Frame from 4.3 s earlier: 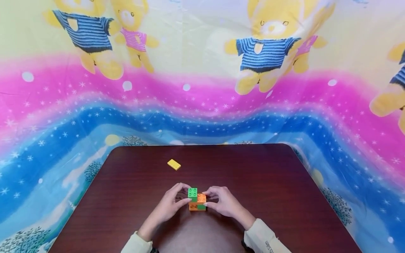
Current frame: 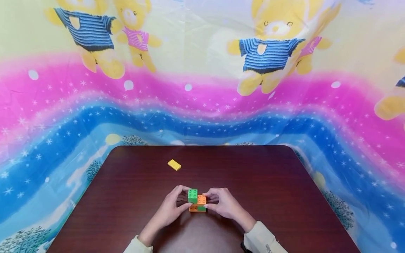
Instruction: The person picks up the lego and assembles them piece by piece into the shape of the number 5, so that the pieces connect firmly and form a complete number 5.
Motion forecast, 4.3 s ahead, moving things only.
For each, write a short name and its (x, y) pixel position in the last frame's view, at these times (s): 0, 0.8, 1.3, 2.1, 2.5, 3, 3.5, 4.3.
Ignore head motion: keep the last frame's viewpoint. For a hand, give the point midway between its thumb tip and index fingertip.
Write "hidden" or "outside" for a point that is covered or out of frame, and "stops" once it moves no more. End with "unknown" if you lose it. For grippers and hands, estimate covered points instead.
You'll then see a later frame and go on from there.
yellow flat lego brick: (174, 164) (174, 164) (174, 164) (179, 166) (182, 166) (182, 166) (182, 166) (187, 163)
left hand: (194, 199) (177, 173) (171, 160) (176, 164) (180, 168) (180, 169) (180, 169) (185, 165)

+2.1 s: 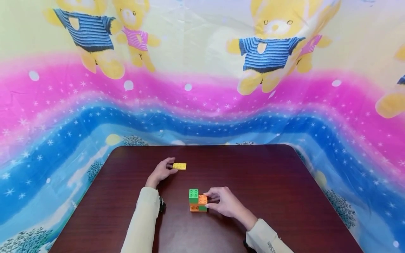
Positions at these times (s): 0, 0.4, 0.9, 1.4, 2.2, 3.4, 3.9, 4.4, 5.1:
yellow flat lego brick: (180, 166) (183, 166) (182, 166) (182, 166) (187, 163) (195, 170) (195, 175) (195, 181) (198, 189)
left hand: (177, 164) (180, 168) (181, 169) (180, 168) (186, 165) (192, 172) (192, 178) (193, 184) (195, 191)

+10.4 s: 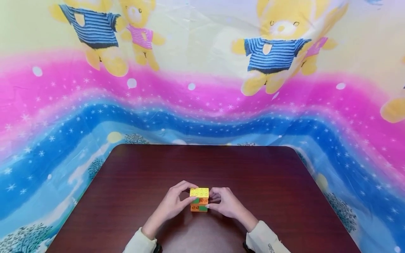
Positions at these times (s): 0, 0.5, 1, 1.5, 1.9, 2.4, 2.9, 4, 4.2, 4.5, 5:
yellow flat lego brick: (199, 192) (200, 192) (200, 192) (199, 192) (199, 193) (200, 192) (200, 193) (199, 189) (199, 187) (200, 185) (200, 182)
left hand: (200, 194) (200, 194) (200, 194) (200, 194) (201, 194) (200, 194) (200, 194) (199, 191) (199, 189) (200, 186) (199, 184)
right hand: (209, 204) (209, 204) (208, 204) (208, 204) (209, 204) (209, 204) (209, 204) (207, 201) (207, 200) (207, 197) (206, 195)

